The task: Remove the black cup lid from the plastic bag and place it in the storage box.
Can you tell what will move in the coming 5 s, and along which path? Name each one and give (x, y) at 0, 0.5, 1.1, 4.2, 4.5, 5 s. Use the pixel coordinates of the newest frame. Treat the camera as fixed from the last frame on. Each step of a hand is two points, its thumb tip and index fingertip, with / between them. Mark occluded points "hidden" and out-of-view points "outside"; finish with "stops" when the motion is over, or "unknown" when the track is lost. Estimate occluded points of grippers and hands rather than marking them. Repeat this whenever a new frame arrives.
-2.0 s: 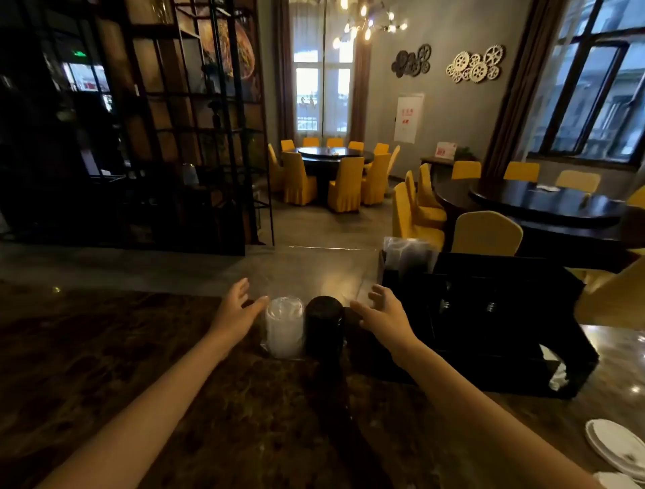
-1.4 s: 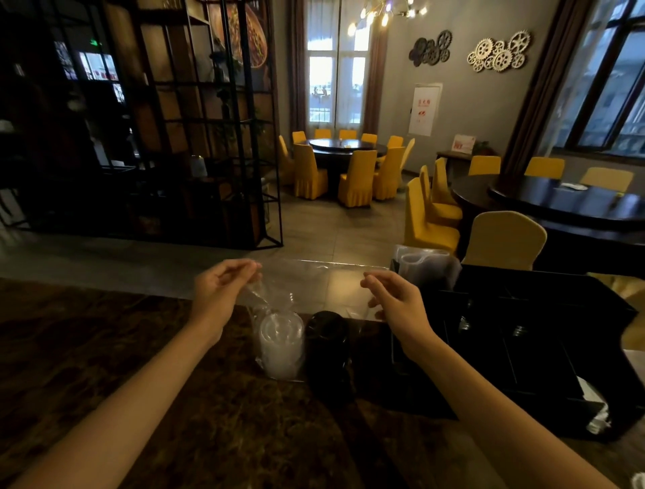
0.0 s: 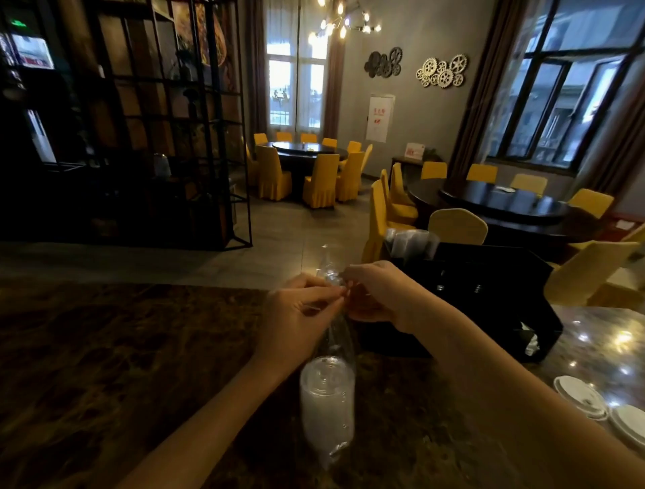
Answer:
clear plastic bag: (329, 358) (341, 369) (372, 355) (382, 331) (383, 338) (381, 355)
stack of black cup lids: (310, 364) (296, 368) (320, 374) (351, 419) (356, 425) (349, 434)
stack of transparent plastic cups: (328, 403) (342, 408) (370, 390) (354, 363) stops
left hand: (342, 300)/(343, 286) (328, 293)/(321, 249) (313, 265)/(314, 262) (297, 385)/(303, 372) (298, 382)/(301, 374) (293, 386)/(297, 378)
right hand: (337, 273)/(336, 286) (367, 285)/(364, 292) (408, 250)/(406, 259) (326, 390)/(312, 398) (323, 389)/(311, 387) (320, 374)/(323, 368)

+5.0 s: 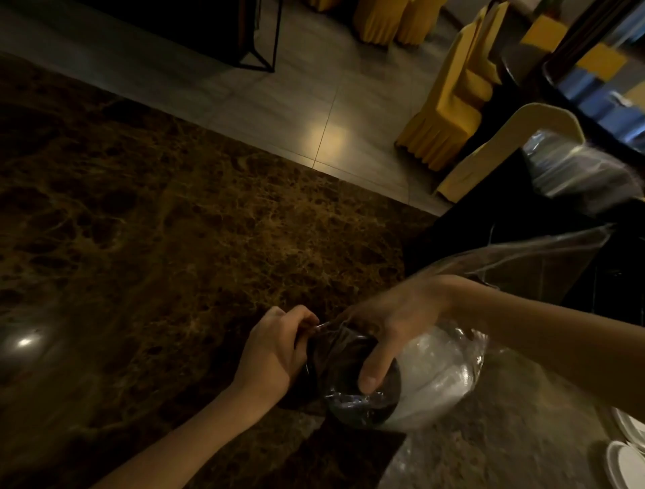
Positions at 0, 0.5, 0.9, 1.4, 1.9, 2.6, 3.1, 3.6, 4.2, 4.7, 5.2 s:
clear plastic bag: (443, 328) (440, 320) (434, 311) (416, 297) (403, 285) (405, 286) (402, 287) (395, 289) (399, 288) (403, 280) (387, 294)
stack of black cup lids: (358, 378) (360, 378) (357, 376) (346, 366) (349, 358) (356, 360) (365, 360) (368, 369) (392, 384) (412, 375) (498, 340)
left hand: (311, 328)/(318, 319) (313, 328)/(314, 322) (314, 334)/(313, 316) (346, 405)/(338, 314) (351, 399)/(340, 310) (339, 383)/(333, 298) (328, 366)/(336, 346) (310, 360)/(332, 341) (327, 374)/(330, 358) (326, 369)/(329, 336) (332, 383)/(335, 329)
right hand: (359, 343)/(353, 309) (362, 375)/(332, 343) (365, 375)/(330, 334) (351, 353)/(341, 327) (365, 402)/(328, 308) (360, 369)/(339, 310) (364, 374)/(337, 334) (366, 388)/(322, 309) (387, 395)/(341, 340) (412, 399)/(362, 302) (533, 430)/(462, 240)

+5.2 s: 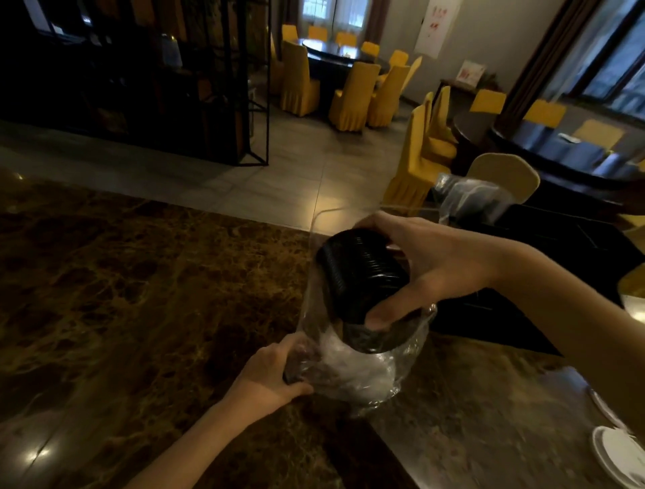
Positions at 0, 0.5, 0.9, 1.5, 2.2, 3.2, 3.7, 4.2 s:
clear plastic bag: (363, 318) (369, 323) (362, 333) (369, 321) stops
stack of black cup lids: (367, 285) (414, 268) (481, 251) outside outside (496, 271) (492, 267) (492, 268)
left hand: (314, 387)/(311, 342) (347, 387)/(326, 272) (372, 363)/(331, 206) outside/(605, 135) outside/(614, 269) (509, 279)/(442, 297) (426, 293)/(441, 308) (421, 297)/(445, 312)
right hand: (374, 320)/(349, 238) (414, 286)/(405, 203) (478, 236)/(432, 205) outside/(549, 192) outside/(581, 259) (471, 242)/(454, 241) (475, 235)/(460, 233) (475, 242)/(465, 228)

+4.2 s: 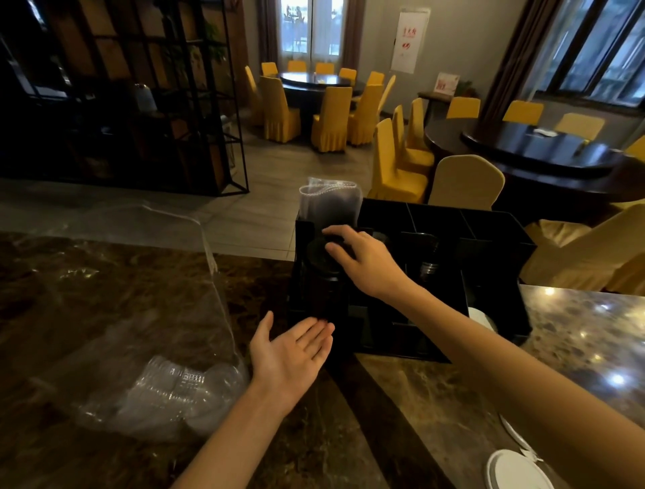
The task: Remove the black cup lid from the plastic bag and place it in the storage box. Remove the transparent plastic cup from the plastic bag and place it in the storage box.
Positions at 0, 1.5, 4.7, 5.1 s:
clear plastic bag: (139, 328) (139, 328) (311, 329) (312, 348)
stack of black cup lids: (326, 272) (319, 289) stops
left hand: (276, 312)/(318, 327) (92, 218)/(193, 201) (196, 411)/(203, 353) (204, 412)/(217, 380)
right hand: (329, 246)/(324, 232) (247, 197)/(234, 179) unknown

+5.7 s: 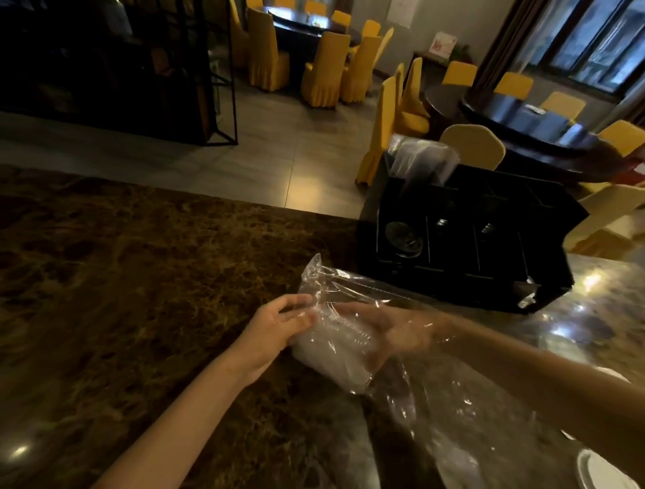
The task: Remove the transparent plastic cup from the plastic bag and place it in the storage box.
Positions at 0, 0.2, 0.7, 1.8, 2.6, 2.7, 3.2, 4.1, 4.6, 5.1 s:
clear plastic bag: (393, 358) (385, 367) (379, 379) (273, 317) (220, 298) stops
stack of transparent plastic cups: (336, 346) (327, 346) (326, 357) (338, 360) (427, 317) (436, 315) (492, 289) (472, 242) (456, 241) (446, 246)
left hand: (318, 316)/(316, 297) (312, 311)/(313, 302) (308, 310)/(318, 303) (200, 261)/(207, 256) (137, 273)/(122, 280) (152, 265)/(111, 261) (455, 289)/(464, 285) (440, 277)/(454, 271) (426, 277)/(453, 268) (414, 291)/(443, 283)
right hand: (367, 369)/(326, 312) (350, 379)/(317, 300) (337, 381)/(317, 304) (344, 389)/(323, 310) (452, 344)/(403, 312) (459, 338)/(412, 313) (524, 308)/(466, 293) (495, 234)/(486, 228) (467, 229)/(469, 225) (454, 237)/(466, 222)

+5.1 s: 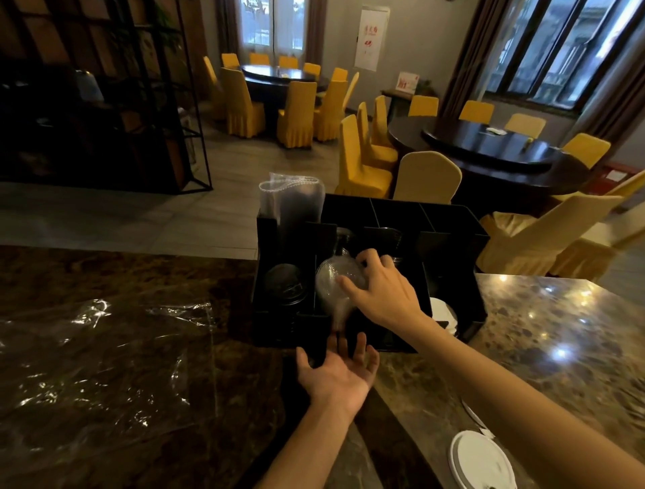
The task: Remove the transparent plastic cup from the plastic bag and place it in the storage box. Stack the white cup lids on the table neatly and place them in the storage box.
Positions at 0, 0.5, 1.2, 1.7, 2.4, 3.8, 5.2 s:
white cup lid: outside outside outside outside outside (500, 474) outside
white cup lid: (482, 462) (482, 462) (482, 462) (482, 462) (482, 462) (482, 478) outside
left hand: (303, 341)/(342, 328) (308, 336)/(338, 328) (307, 349)/(335, 346) (346, 360)/(348, 322) (401, 460)/(415, 401) outside/(464, 417) (494, 471)/(511, 480)
right hand: (339, 276)/(358, 257) (338, 295)/(340, 287) (343, 309)/(341, 293) (355, 323)/(355, 283) outside/(537, 451) outside/(503, 446) outside/(537, 474)

